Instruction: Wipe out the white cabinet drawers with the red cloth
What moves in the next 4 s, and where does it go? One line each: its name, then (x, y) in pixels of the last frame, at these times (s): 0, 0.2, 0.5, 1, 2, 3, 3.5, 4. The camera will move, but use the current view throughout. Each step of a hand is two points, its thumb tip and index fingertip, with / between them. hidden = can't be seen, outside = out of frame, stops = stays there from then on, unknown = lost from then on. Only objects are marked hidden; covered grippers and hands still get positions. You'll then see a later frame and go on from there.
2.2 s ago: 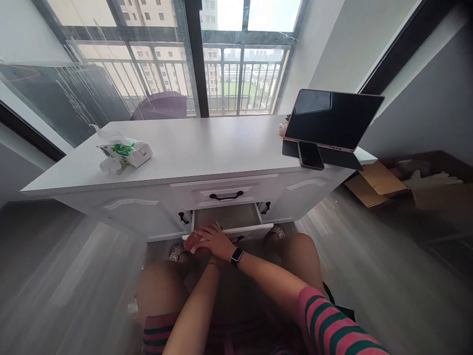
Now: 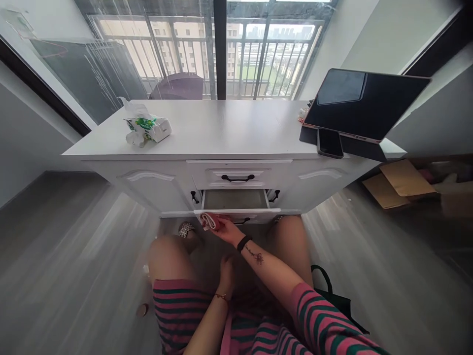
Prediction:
red cloth: (210, 221) (232, 218) (258, 220) (273, 218) (254, 217) (246, 264) (241, 257) (244, 253)
white drawer with black handle: (238, 215) (238, 215) (237, 211) (236, 204) (235, 196) stops
right hand: (216, 219)/(212, 216) (235, 218)/(229, 214) (261, 217)/(258, 211) (276, 215)/(275, 214) (260, 213)/(255, 213) (254, 249)/(246, 240) (249, 264)/(253, 238) (250, 269)/(254, 254)

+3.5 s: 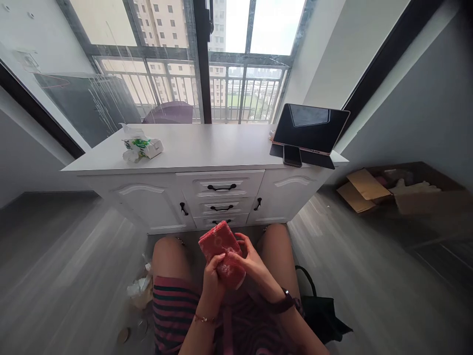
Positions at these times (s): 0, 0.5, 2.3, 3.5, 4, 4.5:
red cloth: (222, 252) (226, 249) hidden (235, 215) (224, 185) (214, 187)
white drawer with black handle: (222, 184) (222, 184) (222, 205) (221, 227) stops
left hand: (224, 254)/(223, 250) (216, 244)/(208, 235) (224, 212)/(222, 213) (224, 231)/(226, 230) (221, 231)/(223, 231) (223, 232)/(227, 233)
right hand: (228, 256)/(233, 236) (231, 262)/(235, 250) unknown

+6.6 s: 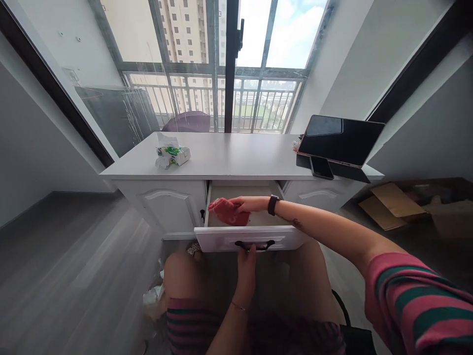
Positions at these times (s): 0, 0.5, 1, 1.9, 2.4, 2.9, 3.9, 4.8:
red cloth: (228, 211) (209, 234) (281, 228) (256, 250) (232, 231) (291, 225) (312, 241) (299, 250)
white drawer with black handle: (251, 237) hidden hidden (258, 229) (258, 229) (253, 230) (247, 205) (245, 191)
right hand: (235, 216)/(221, 212) (212, 247)/(208, 248) (285, 241)/(274, 244) (231, 257)/(226, 246) (236, 232)/(229, 225) (285, 233)/(276, 223) (304, 238)/(301, 230) (298, 248)/(291, 242)

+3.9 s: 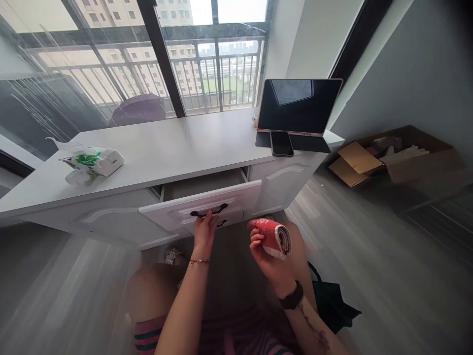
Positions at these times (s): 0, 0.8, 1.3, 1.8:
red cloth: (272, 237) (259, 251) (249, 233) (259, 219)
white drawer with black handle: (205, 207) (205, 189) stops
left hand: (211, 212)/(207, 214) (208, 192)/(205, 191) (210, 219)/(206, 218) (208, 210)/(209, 210)
right hand: (264, 235)/(260, 227) (257, 249)/(251, 242) (249, 235)/(251, 232) (260, 220)/(261, 219)

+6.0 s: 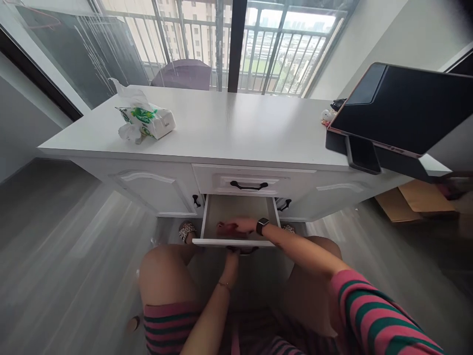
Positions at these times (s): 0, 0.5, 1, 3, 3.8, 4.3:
red cloth: hidden (212, 225) (267, 226) (257, 225) (274, 232) (270, 233)
white drawer with black handle: (239, 241) (249, 228) (243, 228) (242, 225) (243, 204) (248, 204)
left hand: (242, 244)/(241, 241) (236, 224)/(241, 217) (240, 229)/(239, 234) (240, 235)/(237, 233) (240, 209)/(236, 209) (256, 214)/(260, 218)

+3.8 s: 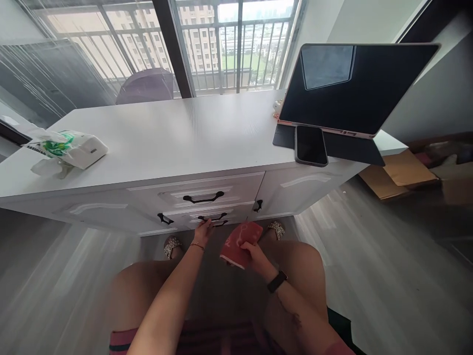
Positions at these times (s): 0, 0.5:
left hand: (211, 220)/(206, 222) (218, 227)/(225, 230)

